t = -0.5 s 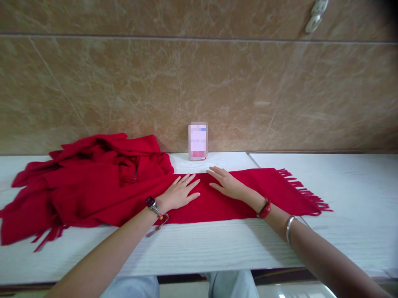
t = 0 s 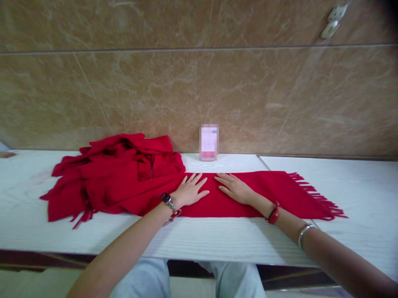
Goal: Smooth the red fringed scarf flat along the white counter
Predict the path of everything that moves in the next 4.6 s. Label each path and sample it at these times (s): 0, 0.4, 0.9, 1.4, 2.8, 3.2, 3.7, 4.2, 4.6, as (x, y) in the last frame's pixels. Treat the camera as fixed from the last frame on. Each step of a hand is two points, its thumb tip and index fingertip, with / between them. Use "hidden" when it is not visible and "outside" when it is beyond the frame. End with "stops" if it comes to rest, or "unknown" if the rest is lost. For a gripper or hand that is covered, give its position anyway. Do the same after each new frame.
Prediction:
red fringed scarf: (213, 195) (215, 197) (216, 195) (212, 196) (217, 194) (216, 191) (217, 190) stops
left hand: (208, 192)/(206, 179) (210, 195)/(208, 178) (210, 198)/(207, 181) (209, 198)/(205, 181) (212, 218)/(215, 211) (211, 202)/(216, 202) (212, 198)/(216, 200) (212, 203)/(217, 199) (210, 197)/(213, 194)
right hand: (219, 188)/(214, 179) (221, 196)/(213, 179) (221, 204)/(214, 184) (223, 214)/(211, 195) (226, 203)/(217, 198) (228, 214)/(215, 199) (225, 208)/(217, 202) (228, 210)/(222, 201) (227, 196)/(225, 199)

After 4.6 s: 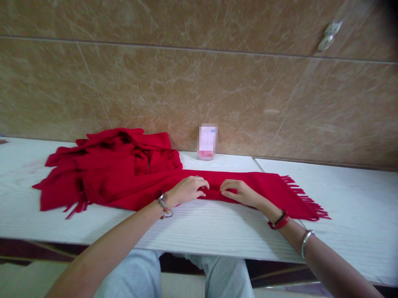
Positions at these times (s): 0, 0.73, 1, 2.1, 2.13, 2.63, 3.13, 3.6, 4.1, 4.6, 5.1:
red fringed scarf: (215, 186) (213, 184) (221, 165) (204, 168) (201, 169) (192, 175) (190, 177) (172, 191) (186, 169) (177, 163) (177, 185)
left hand: (206, 194)/(209, 191) (205, 178)/(207, 180) (207, 155)/(211, 156) (176, 116)/(184, 119) (173, 115)/(180, 119) (158, 118)/(161, 122) (176, 117)/(178, 126) (160, 112)/(160, 119) (149, 112)/(147, 115) (94, 100)/(94, 101) (170, 139)/(174, 136)
right hand: (222, 193)/(220, 196) (222, 187)/(222, 187) (224, 151)/(225, 157) (226, 99)/(225, 101) (223, 110)/(221, 110) (214, 141)/(211, 142) (207, 146)/(201, 148) (186, 166)/(183, 166) (233, 119)/(234, 120) (272, 121)/(267, 122) (222, 151)/(220, 149)

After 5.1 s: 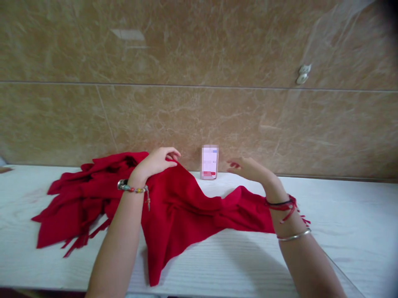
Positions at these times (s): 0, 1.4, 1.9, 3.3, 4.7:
red fringed scarf: (187, 211) (222, 209) (215, 217) (217, 204) (212, 214)
left hand: (178, 164)/(181, 160) (205, 166)/(203, 169) (208, 166)/(209, 168) (185, 161)/(187, 165) (199, 172)/(200, 174)
right hand: (228, 172)/(225, 169) (244, 146)/(244, 145) (218, 162)/(215, 158) (229, 152)/(229, 149) (207, 172)/(203, 162)

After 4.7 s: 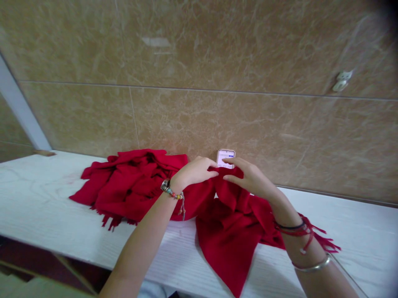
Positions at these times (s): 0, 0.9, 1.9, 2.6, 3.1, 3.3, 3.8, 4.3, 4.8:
left hand: (218, 174)/(218, 176) (206, 166)/(207, 170) (208, 175)/(212, 176) (202, 167)/(205, 169) (209, 169)/(210, 171) (212, 172)/(215, 173) (210, 167)/(212, 170) (210, 168)/(212, 172) (210, 170)/(212, 174)
right hand: (226, 174)/(222, 164) (233, 167)/(231, 169) (228, 166)/(225, 168) (232, 164)/(230, 164) (237, 159)/(235, 161) (237, 159)/(233, 160) (235, 162)/(229, 163) (235, 164)/(228, 166) (232, 166)/(227, 169)

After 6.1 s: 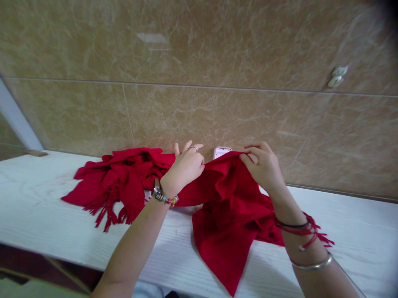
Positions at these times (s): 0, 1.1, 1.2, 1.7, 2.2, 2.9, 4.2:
red fringed scarf: (229, 212) (226, 216) (226, 216) (230, 215) (229, 214) (229, 217) (227, 220)
left hand: (201, 164)/(203, 170) (214, 170)/(211, 174) (221, 174)/(216, 174) (200, 164)/(202, 167) (202, 171)/(204, 174) (202, 171)/(206, 174) (209, 166)/(211, 169)
right hand: (240, 155)/(236, 157) (231, 159)/(230, 162) (227, 161)/(227, 164) (236, 164)/(234, 162) (239, 154)/(235, 157) (233, 158)/(229, 161) (219, 168)/(216, 169)

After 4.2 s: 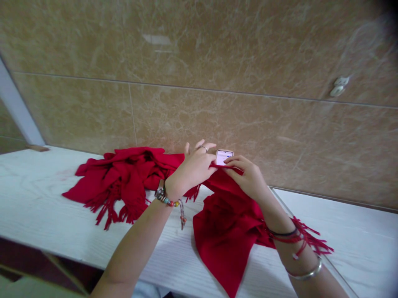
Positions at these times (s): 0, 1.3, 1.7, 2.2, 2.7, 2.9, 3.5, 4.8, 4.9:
red fringed scarf: (230, 222) (230, 220) (232, 219) (228, 221) (231, 217) (236, 211) (230, 224) stops
left hand: (213, 168)/(215, 171) (236, 179)/(238, 169) (218, 154)/(221, 158) (201, 150)/(205, 149) (204, 141)/(202, 145) (197, 133)/(198, 137) (221, 153)/(219, 157) (216, 148)/(218, 154) (214, 146)/(215, 153)
right hand: (223, 170)/(219, 171) (242, 157)/(238, 157) (243, 158)/(239, 158) (232, 164)/(228, 164) (253, 159)/(250, 157) (261, 165)/(257, 162) (217, 174)/(212, 161) (222, 176)/(220, 171) (231, 169)/(228, 172)

